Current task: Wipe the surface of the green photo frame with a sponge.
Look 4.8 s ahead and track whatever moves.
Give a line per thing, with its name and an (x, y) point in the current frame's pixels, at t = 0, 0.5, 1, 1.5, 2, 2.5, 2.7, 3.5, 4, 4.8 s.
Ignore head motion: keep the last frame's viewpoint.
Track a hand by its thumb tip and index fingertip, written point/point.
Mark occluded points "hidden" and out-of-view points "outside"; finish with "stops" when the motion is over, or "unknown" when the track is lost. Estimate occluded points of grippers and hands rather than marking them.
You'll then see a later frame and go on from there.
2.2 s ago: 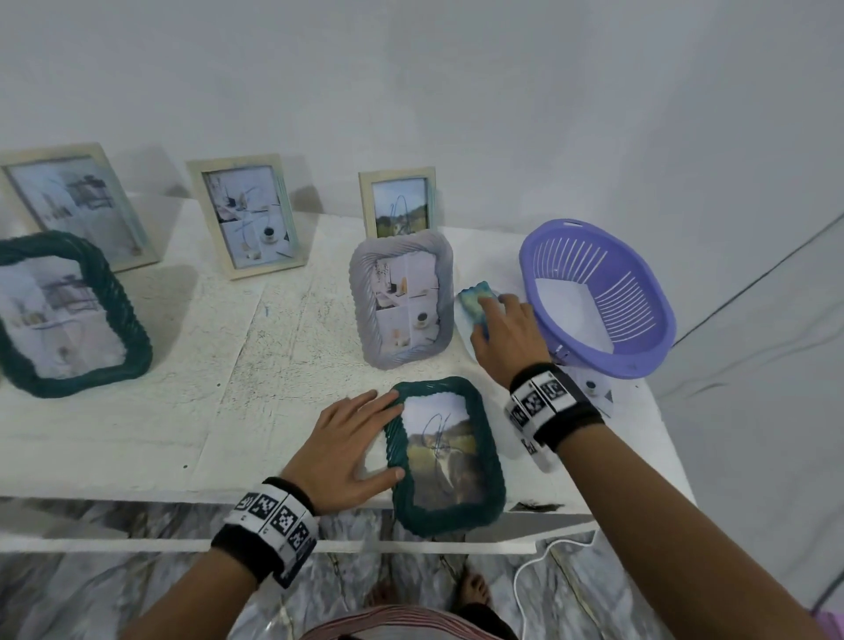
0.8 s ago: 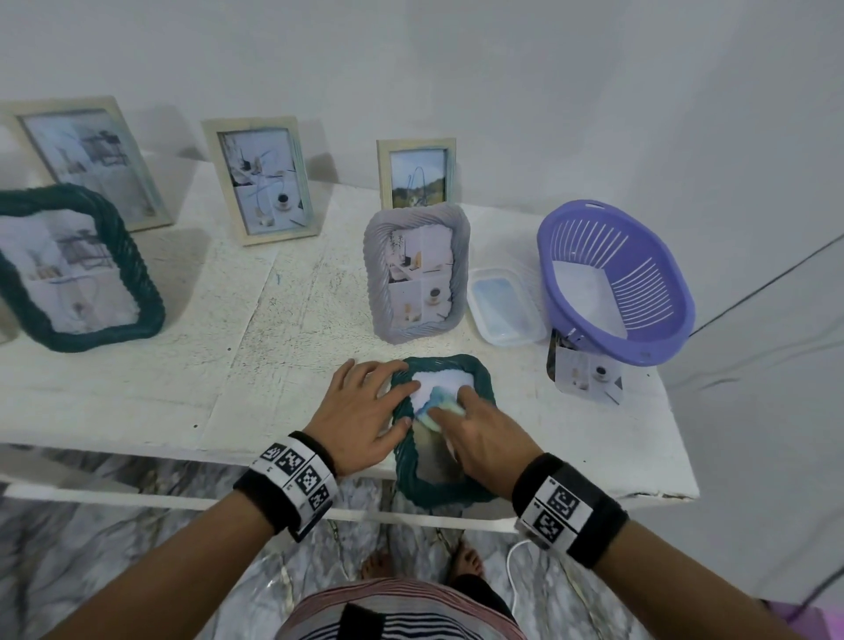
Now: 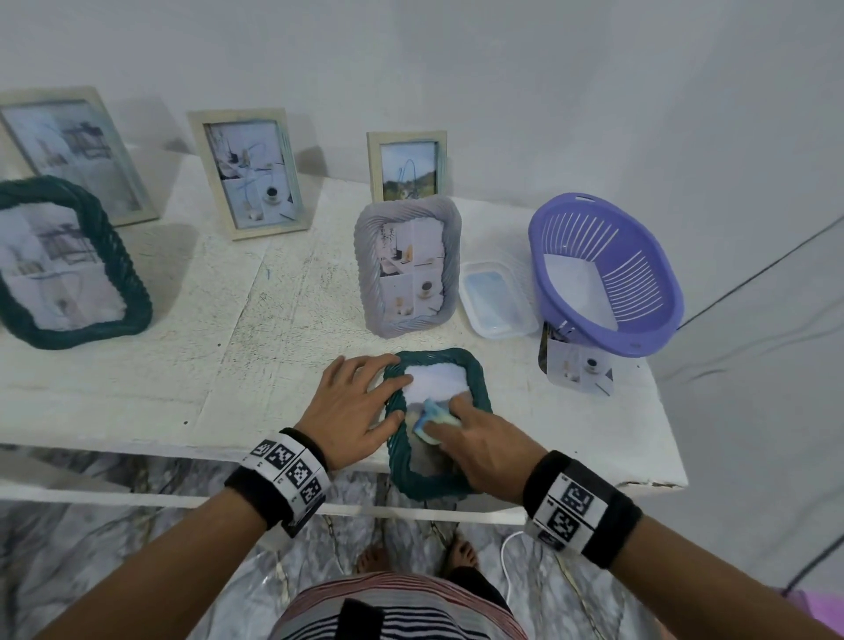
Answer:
blue-green sponge: (435, 421) (443, 432) (448, 439) (470, 416) (463, 404) (493, 351) (493, 288) (496, 299) stops
green photo frame with cat picture: (439, 424) (440, 422) (440, 422) (439, 423) (439, 422) (443, 422) (442, 422) (439, 422) (450, 404) (383, 388)
left hand: (399, 412)/(405, 382) (400, 413)/(405, 381) (400, 414)/(407, 382) (399, 415)/(406, 382) (400, 414)/(405, 383) (399, 412)/(406, 381) (399, 411)/(407, 381) (413, 416)/(395, 381) (466, 385)/(429, 365) (411, 355)/(372, 328)
right hand: (447, 450)/(423, 425) (451, 461)/(434, 441) (458, 472)/(439, 452) (485, 446)/(464, 425) (468, 436)/(458, 415) (494, 370)/(475, 347) (493, 319)/(490, 289) (481, 415)/(480, 376) (498, 382)/(465, 385) (438, 374)/(427, 358)

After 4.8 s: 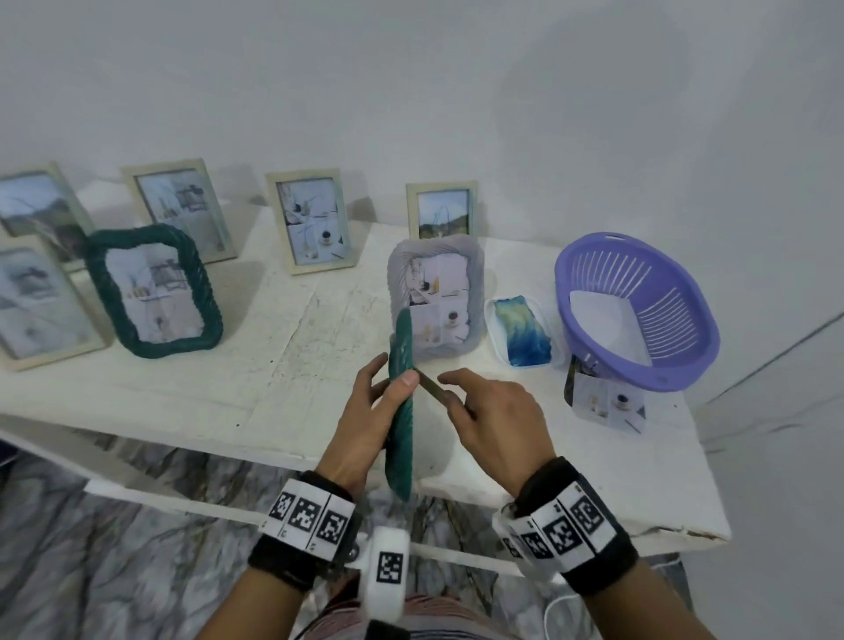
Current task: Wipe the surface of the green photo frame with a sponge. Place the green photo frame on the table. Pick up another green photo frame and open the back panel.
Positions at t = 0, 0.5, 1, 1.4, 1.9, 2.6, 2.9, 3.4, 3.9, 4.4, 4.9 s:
green photo frame with cat picture: (401, 402) (317, 357) (310, 295) (312, 297) (294, 291) stops
green woven-edge photo frame: (154, 290) (154, 290) (154, 290) (154, 290) (154, 290) (144, 296) (184, 345) (355, 406) (441, 408) (459, 422) (460, 440)
printed photo of room decor: (154, 293) (154, 293) (154, 293) (154, 293) (154, 293) (145, 296) (184, 344) (355, 401) hidden hidden hidden
left hand: (419, 367)/(394, 347) (227, 307)/(286, 314) (242, 253)/(281, 259) (246, 253)/(285, 262) (219, 329)/(232, 326) (94, 313)/(75, 289) (110, 350)/(105, 328) (338, 397)/(326, 369) (450, 433)/(437, 392) (421, 417)/(418, 389) (424, 426)/(416, 420)
right hand: (448, 390)/(440, 376) (349, 301)/(331, 319) (342, 268)/(334, 267) (345, 282)/(338, 272) (279, 274)/(288, 215) (174, 284)/(178, 271) (224, 312)/(223, 300) (394, 385)/(397, 371) (478, 384)/(464, 382) (515, 413)/(506, 405) (512, 422)/(507, 413)

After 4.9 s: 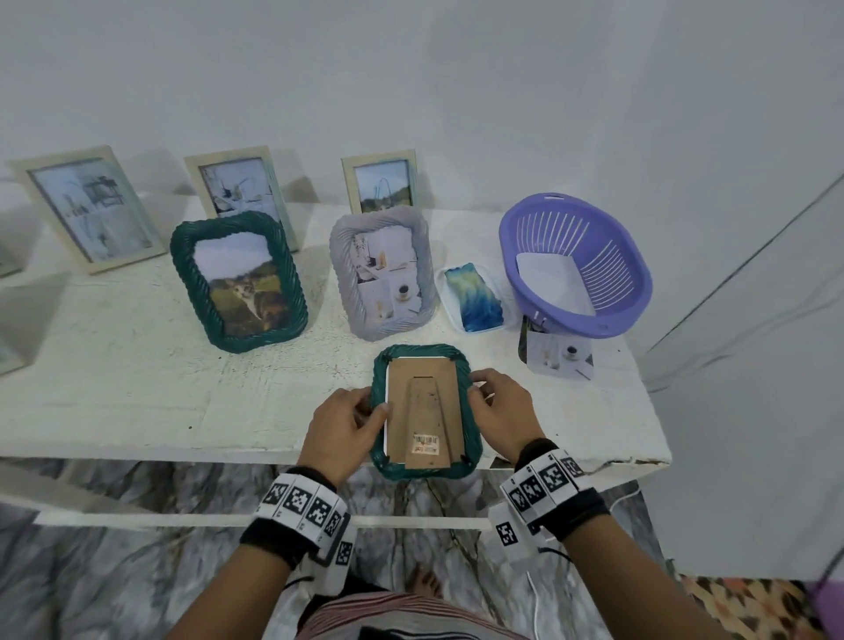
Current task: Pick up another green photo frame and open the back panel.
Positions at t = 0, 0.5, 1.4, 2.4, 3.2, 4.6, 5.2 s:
brown cardboard back panel: (425, 412) (423, 411) (424, 410) (424, 411) (424, 414) (419, 413) (436, 395)
left hand: (386, 402)/(379, 397) (425, 406)/(395, 359) (426, 401)/(391, 346) (424, 418)/(391, 357) (425, 422)/(391, 360) (382, 443)/(388, 391) (383, 443)/(385, 394)
right hand: (472, 386)/(466, 379) (463, 378)/(455, 349) (432, 409)/(447, 383) (444, 410)/(450, 379) (487, 451)/(457, 460) (418, 434)/(435, 426) (439, 404)/(439, 373)

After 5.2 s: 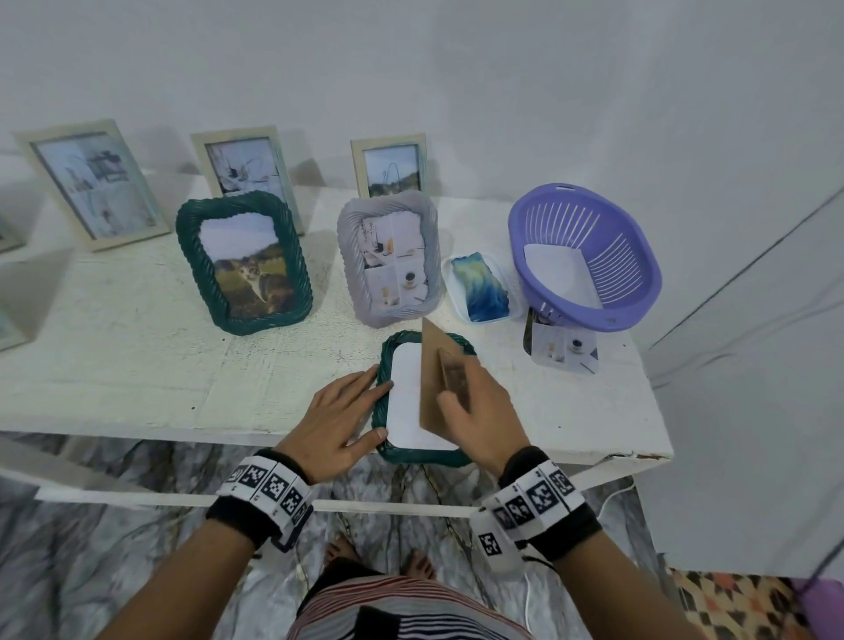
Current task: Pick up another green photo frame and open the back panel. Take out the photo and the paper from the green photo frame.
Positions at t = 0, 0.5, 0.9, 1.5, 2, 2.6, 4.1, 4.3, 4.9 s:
brown cardboard back panel: (443, 383) (513, 396) (513, 413) stops
printed photo of room decor: (409, 396) (409, 396) (409, 396) (415, 396) (402, 376) (459, 362) (569, 347) stops
left hand: (386, 429)/(389, 381) (385, 430)/(390, 380) (384, 430)/(389, 380) (383, 429)/(389, 380) (376, 421)/(386, 392) (376, 426)/(388, 394) (545, 313)/(543, 294) (558, 318)/(544, 293) (556, 309)/(541, 297)
right hand: (444, 392)/(444, 361) (524, 402)/(513, 370) (501, 430)/(510, 402) (411, 451)/(426, 427) (423, 425)/(421, 421) (513, 395)/(507, 373) (592, 366)/(579, 355) (611, 355)/(609, 360) (553, 268)/(551, 236)

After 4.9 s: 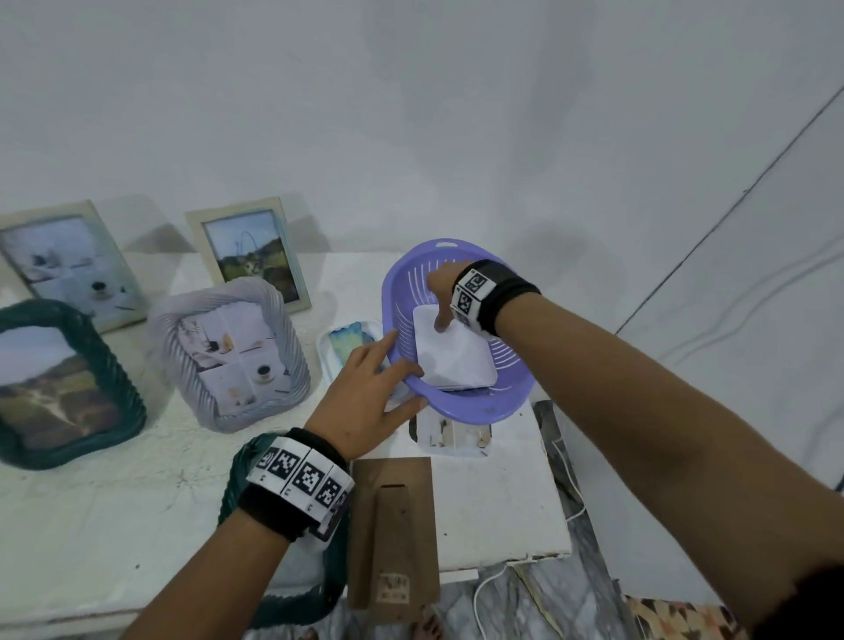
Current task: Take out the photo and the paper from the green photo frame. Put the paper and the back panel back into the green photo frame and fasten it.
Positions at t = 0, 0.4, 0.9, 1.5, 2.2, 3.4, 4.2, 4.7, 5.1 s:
brown cardboard back panel: (392, 534) (392, 534) (392, 534) (392, 534) (392, 534) (392, 534) (401, 545) (281, 530) (275, 527)
white paper sheet: (452, 347) (452, 344) (438, 297) (255, 451) (221, 564) (156, 604) (156, 604) (156, 604) hidden
left hand: (425, 400)/(417, 379) (422, 397)/(418, 374) (404, 382)/(404, 348) (246, 433)/(249, 414) (235, 510)/(237, 494) (221, 505)/(227, 501) (211, 547)/(228, 513) (210, 548)/(229, 511) (213, 547)/(238, 518)
right hand: (439, 334)/(437, 296) (441, 333)/(434, 286) (452, 247)/(427, 245) (336, 401)/(341, 383) (315, 507)/(317, 491) (337, 496)/(335, 487) (378, 554)/(428, 512) (256, 534)/(303, 501) (246, 536)/(294, 497)

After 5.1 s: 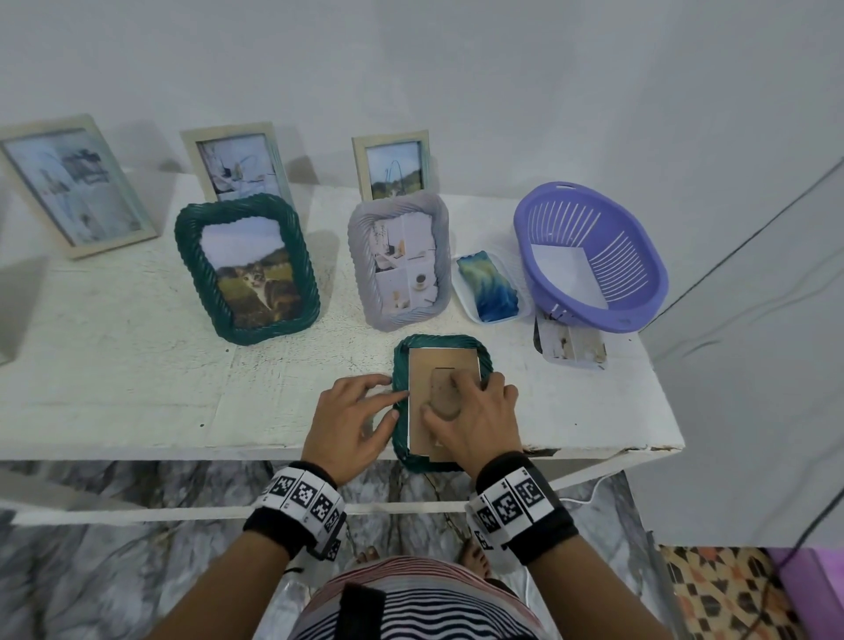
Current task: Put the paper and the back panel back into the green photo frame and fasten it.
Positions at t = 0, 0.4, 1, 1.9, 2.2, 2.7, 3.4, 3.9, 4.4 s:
left hand: (395, 411)/(407, 395) (394, 411)/(405, 396) (420, 415)/(431, 401) (446, 439)/(444, 404) (447, 440)/(444, 405) (436, 426)/(443, 405) (399, 466)/(405, 448) (406, 471)/(408, 444) (399, 469)/(410, 450)
right hand: (425, 404)/(454, 381) (422, 405)/(453, 381) (467, 401)/(451, 382) (495, 457)/(498, 451) (493, 458)/(498, 454) (488, 453)/(485, 440) (450, 476)/(455, 442) stops

